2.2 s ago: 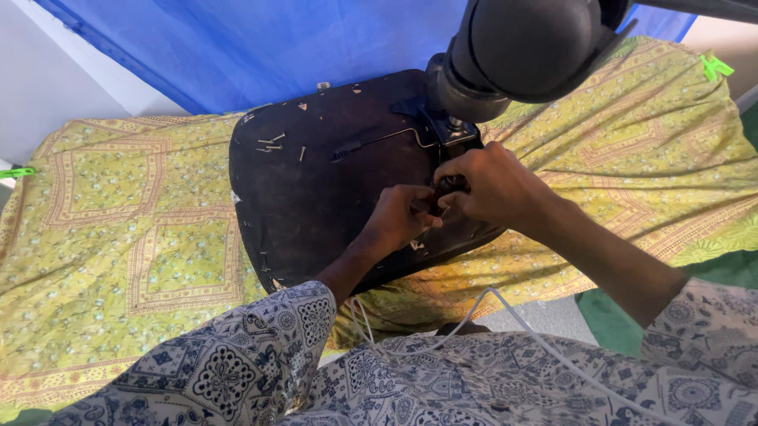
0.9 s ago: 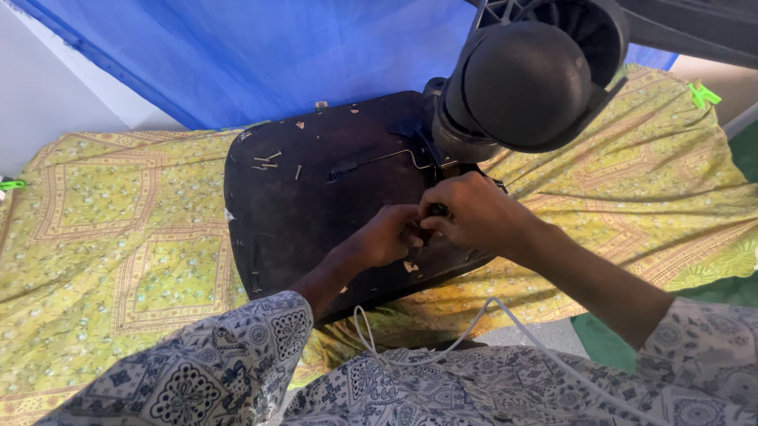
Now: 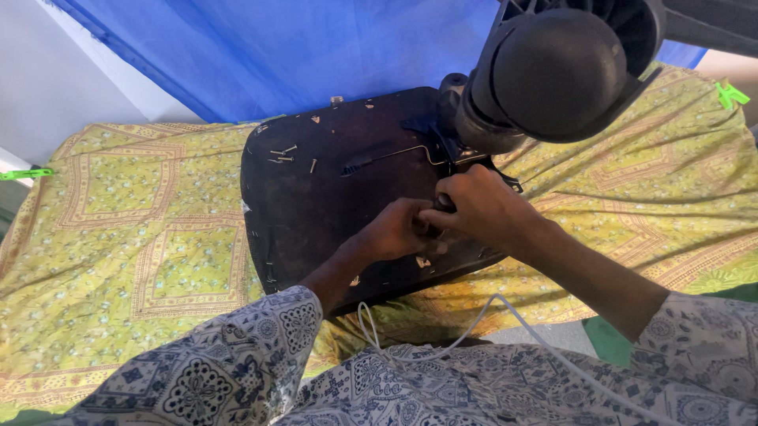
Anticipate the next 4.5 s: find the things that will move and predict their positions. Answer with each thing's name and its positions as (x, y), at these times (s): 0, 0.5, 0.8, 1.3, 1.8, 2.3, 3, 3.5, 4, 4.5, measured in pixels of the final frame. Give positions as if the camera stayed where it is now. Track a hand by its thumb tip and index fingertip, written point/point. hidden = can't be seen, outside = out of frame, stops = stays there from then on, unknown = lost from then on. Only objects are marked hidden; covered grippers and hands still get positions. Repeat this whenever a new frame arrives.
right hand: (427, 220)/(451, 209) (449, 217)/(431, 206) (433, 216)/(449, 201) (439, 221)/(419, 201) (431, 225)/(449, 199) (435, 221)/(426, 201) (443, 230)/(424, 212) (419, 231)/(430, 199) (437, 224)/(446, 202) (431, 225)/(416, 194)

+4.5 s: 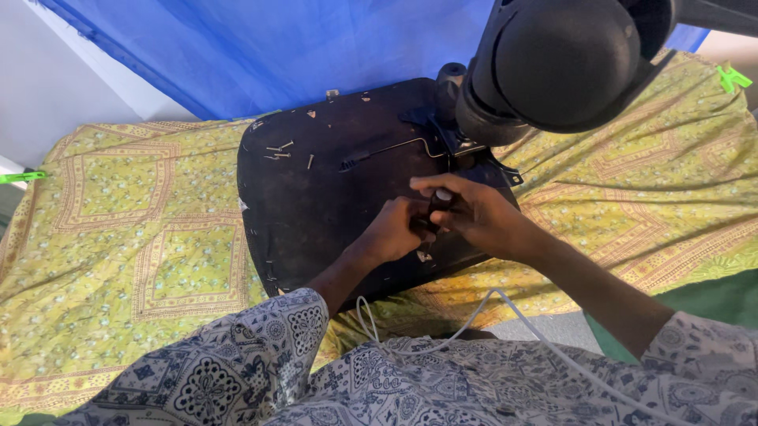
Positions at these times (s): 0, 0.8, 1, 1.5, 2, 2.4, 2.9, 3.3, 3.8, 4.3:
dark-handled screwdriver: (436, 208) (445, 209) (448, 208) (456, 210) (459, 214) (449, 213) (440, 213) (432, 217) (436, 205) (429, 215)
left hand: (432, 235)/(441, 219) (424, 260)/(419, 256) (425, 258)/(423, 255) (426, 259)/(421, 257) (424, 261)/(420, 258) (423, 263)/(420, 259) (441, 245)/(436, 229) (435, 241)/(438, 234) (439, 229)/(436, 218) (451, 240)/(438, 216)
right hand: (433, 219)/(417, 188) (450, 215)/(441, 190) (450, 217)/(447, 191) (460, 218)/(464, 198) (462, 219)/(466, 198) (452, 216)/(454, 195) (426, 231)/(453, 198) (439, 226)/(418, 206) (425, 218)/(446, 187) (432, 232)/(423, 203)

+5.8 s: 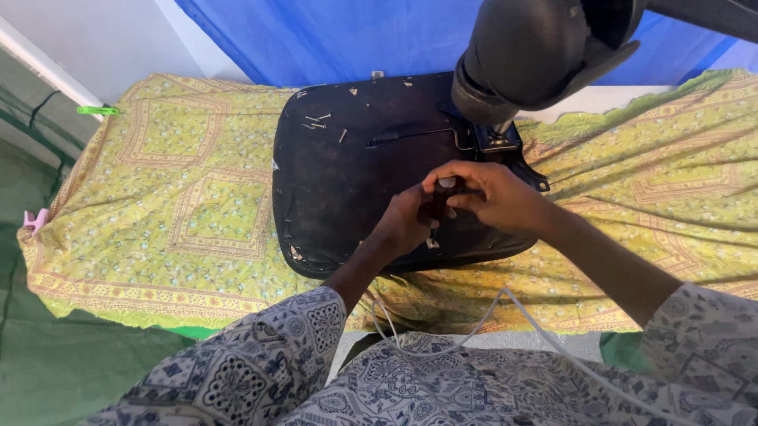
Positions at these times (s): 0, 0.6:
right hand: (449, 205)/(427, 187) (437, 215)/(443, 166)

